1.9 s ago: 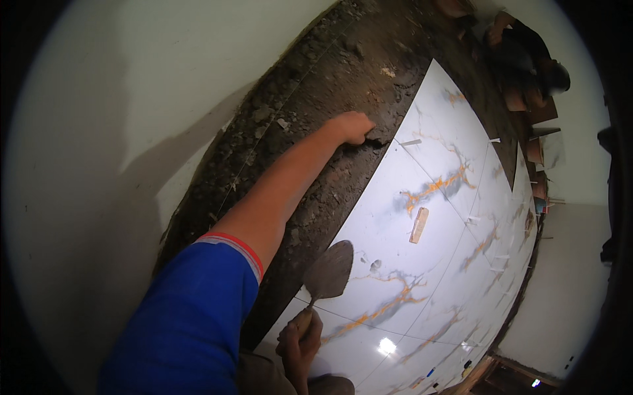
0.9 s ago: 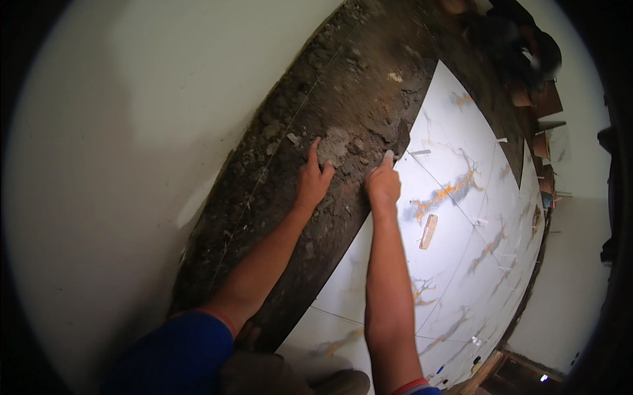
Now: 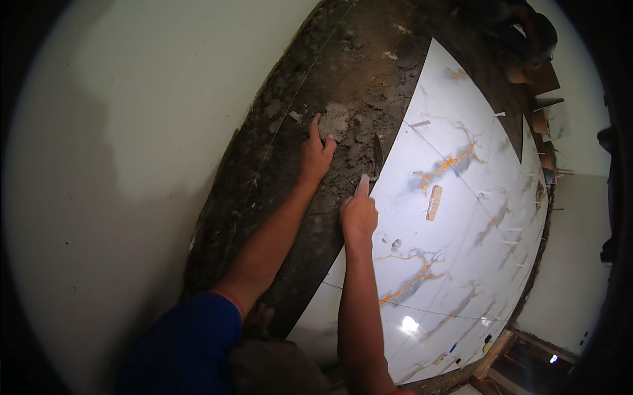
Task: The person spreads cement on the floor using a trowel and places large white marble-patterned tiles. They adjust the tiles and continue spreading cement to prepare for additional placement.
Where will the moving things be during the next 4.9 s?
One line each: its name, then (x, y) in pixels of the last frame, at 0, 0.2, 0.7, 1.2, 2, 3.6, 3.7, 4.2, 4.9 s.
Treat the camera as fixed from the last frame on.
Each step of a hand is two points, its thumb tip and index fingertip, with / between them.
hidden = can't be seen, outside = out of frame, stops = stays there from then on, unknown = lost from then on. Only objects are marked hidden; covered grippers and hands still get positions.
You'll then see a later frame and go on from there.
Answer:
trowel with wooden handle: (375, 163) (361, 201) (360, 204) (348, 129) (311, 171) (305, 226) (328, 188) (332, 184) (310, 149)
flat gray concrete chunk: (333, 121) (333, 123) (332, 122) (294, 203) (293, 236) (263, 239) (258, 238) (253, 237) (270, 225)
left hand: (330, 137)/(316, 115) (332, 135)/(318, 114) (327, 135)/(315, 112) (276, 220)/(269, 190) (263, 226)/(267, 221) (230, 232)/(238, 223) (226, 233)/(232, 224) (220, 233)/(224, 221) (261, 230)/(254, 210)
right hand: (352, 201)/(367, 181) (327, 233)/(349, 213) (334, 228)/(360, 212) (346, 138)/(342, 143) (316, 203)/(322, 206) (302, 246)/(316, 251) (319, 212)/(334, 219) (318, 199)/(310, 209) (315, 169)/(332, 168)

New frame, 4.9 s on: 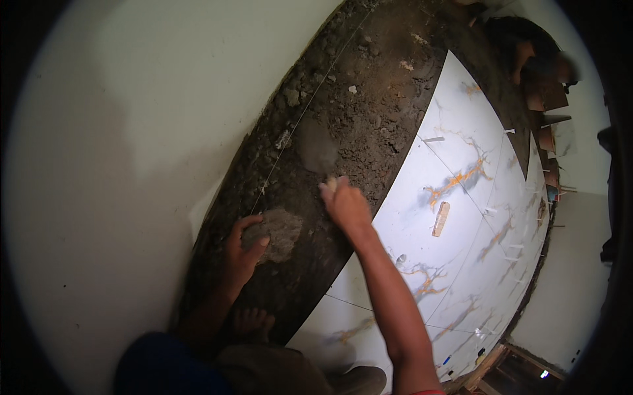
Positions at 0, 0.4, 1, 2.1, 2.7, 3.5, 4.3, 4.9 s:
trowel with wooden handle: (320, 158) (373, 131) (330, 197) (458, 72) (443, 55) (421, 111) (415, 110) (418, 101)
flat gray concrete chunk: (275, 234) (268, 229) (297, 173) (387, 69) stops
left hand: (267, 240)/(261, 219) (259, 232)/(251, 212) (295, 191)/(290, 171) (348, 137)/(337, 119) (344, 141)/(333, 125) (343, 135)/(332, 120) stops
right hand: (325, 179)/(342, 179) (365, 143)/(371, 158) (323, 227)/(336, 230) (448, 87)/(459, 86) (438, 63)/(440, 61) (399, 131)/(413, 116) (393, 130)/(408, 115) (394, 120)/(412, 104)

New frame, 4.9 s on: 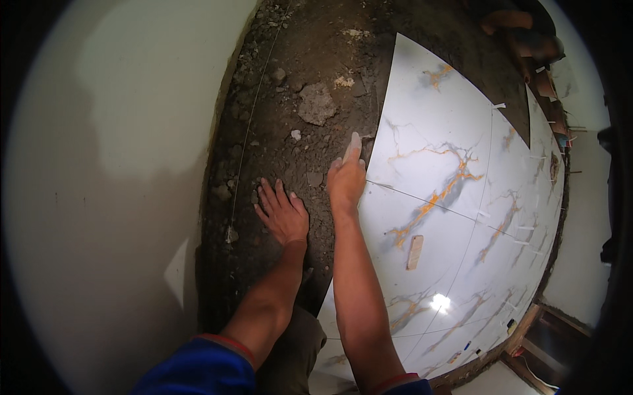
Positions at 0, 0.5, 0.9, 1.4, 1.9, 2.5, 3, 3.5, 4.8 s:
trowel with wooden handle: (364, 130) (355, 153) (340, 192) (363, 144) (367, 135) (381, 88) (381, 65) (383, 47) (328, 167)
right hand: (339, 164)/(356, 137) (331, 188)/(350, 159) (318, 230)/(334, 199) (325, 171)/(353, 151) (330, 166)/(356, 144) (350, 110)/(372, 96) (356, 83)/(376, 67) (362, 64)/(380, 52) (328, 178)/(336, 182)

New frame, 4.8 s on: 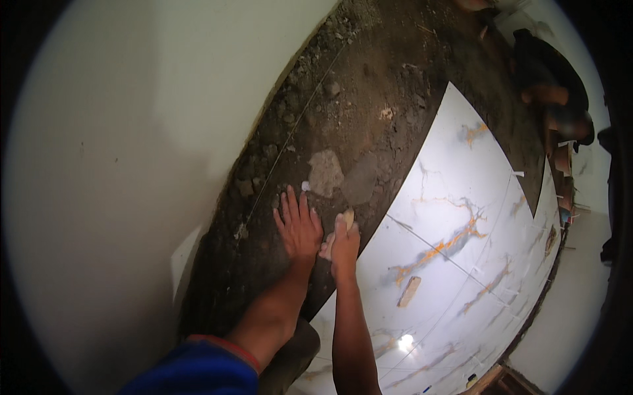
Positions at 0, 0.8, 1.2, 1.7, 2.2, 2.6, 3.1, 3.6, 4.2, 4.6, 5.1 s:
trowel with wooden handle: (357, 193) (395, 140) (398, 127) (413, 98) (395, 66) (378, 74) (395, 72) (366, 117) stops
flat gray concrete chunk: (325, 173) (325, 173) (325, 173) (325, 173) (325, 173) (325, 173) (325, 173) (321, 168) (343, 149) (405, 67) hidden
left hand: (311, 210)/(301, 192) (309, 208)/(300, 191) (308, 208)/(300, 191) (308, 213)/(298, 196) (308, 221)/(298, 203) (306, 223)/(297, 206) unknown
right hand: (354, 204)/(358, 208) (381, 145)/(373, 157) (393, 134)/(386, 146) (404, 102)/(399, 111) (393, 79)/(407, 84) (375, 82)/(384, 93) (391, 83)/(393, 93) (312, 173)/(333, 149) (329, 158)/(346, 140) (392, 70)/(406, 64) (370, 157)/(384, 149)

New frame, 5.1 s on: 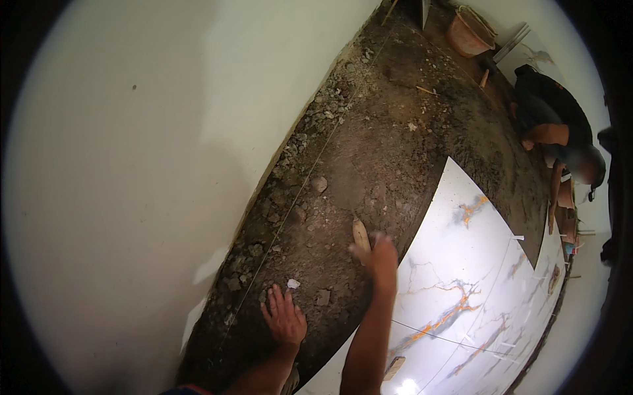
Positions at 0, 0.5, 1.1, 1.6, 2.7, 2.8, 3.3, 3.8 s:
trowel with wooden handle: (354, 211) (352, 204) (421, 153) (376, 246) (289, 329) (264, 339) (262, 364) (261, 371)
left hand: (296, 308)/(287, 291) (297, 308)/(287, 291) (293, 308)/(284, 291) (295, 299)/(286, 282) (275, 348)/(277, 336) (254, 387)/(257, 381) outside/(203, 393) outside/(199, 394)
right hand: (359, 249)/(374, 237) (344, 234)/(364, 223) (410, 168)/(423, 158) (365, 268)/(383, 249) (288, 336)/(300, 316) (269, 350)/(278, 330) (261, 367)/(268, 352) (278, 378)/(274, 364)

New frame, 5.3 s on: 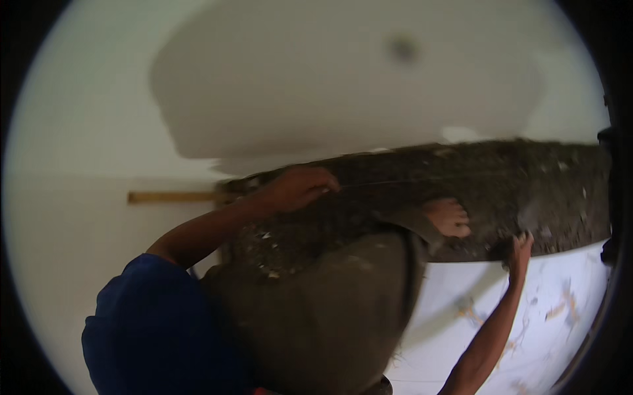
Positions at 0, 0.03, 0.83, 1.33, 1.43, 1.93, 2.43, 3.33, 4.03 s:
trowel with wooden handle: (527, 223) (526, 223) (502, 230) (501, 226) (499, 230) (500, 237) (496, 236) (496, 241) (455, 221)
left hand: (337, 185)/(348, 182) (313, 187)/(324, 183) (181, 297)/(195, 274) (327, 200)/(334, 195) (369, 195)/(378, 186) (400, 173)/(414, 166) (396, 170)/(395, 156) (417, 243)/(418, 243) (389, 233)/(391, 234)
right hand: (516, 236)/(528, 229) (514, 237)/(526, 230) (489, 242)/(499, 233) (486, 240)/(498, 234) (485, 242)/(498, 236) (484, 252)/(498, 245) (479, 252)/(491, 246) (482, 257)/(496, 251) (451, 248)/(466, 235)

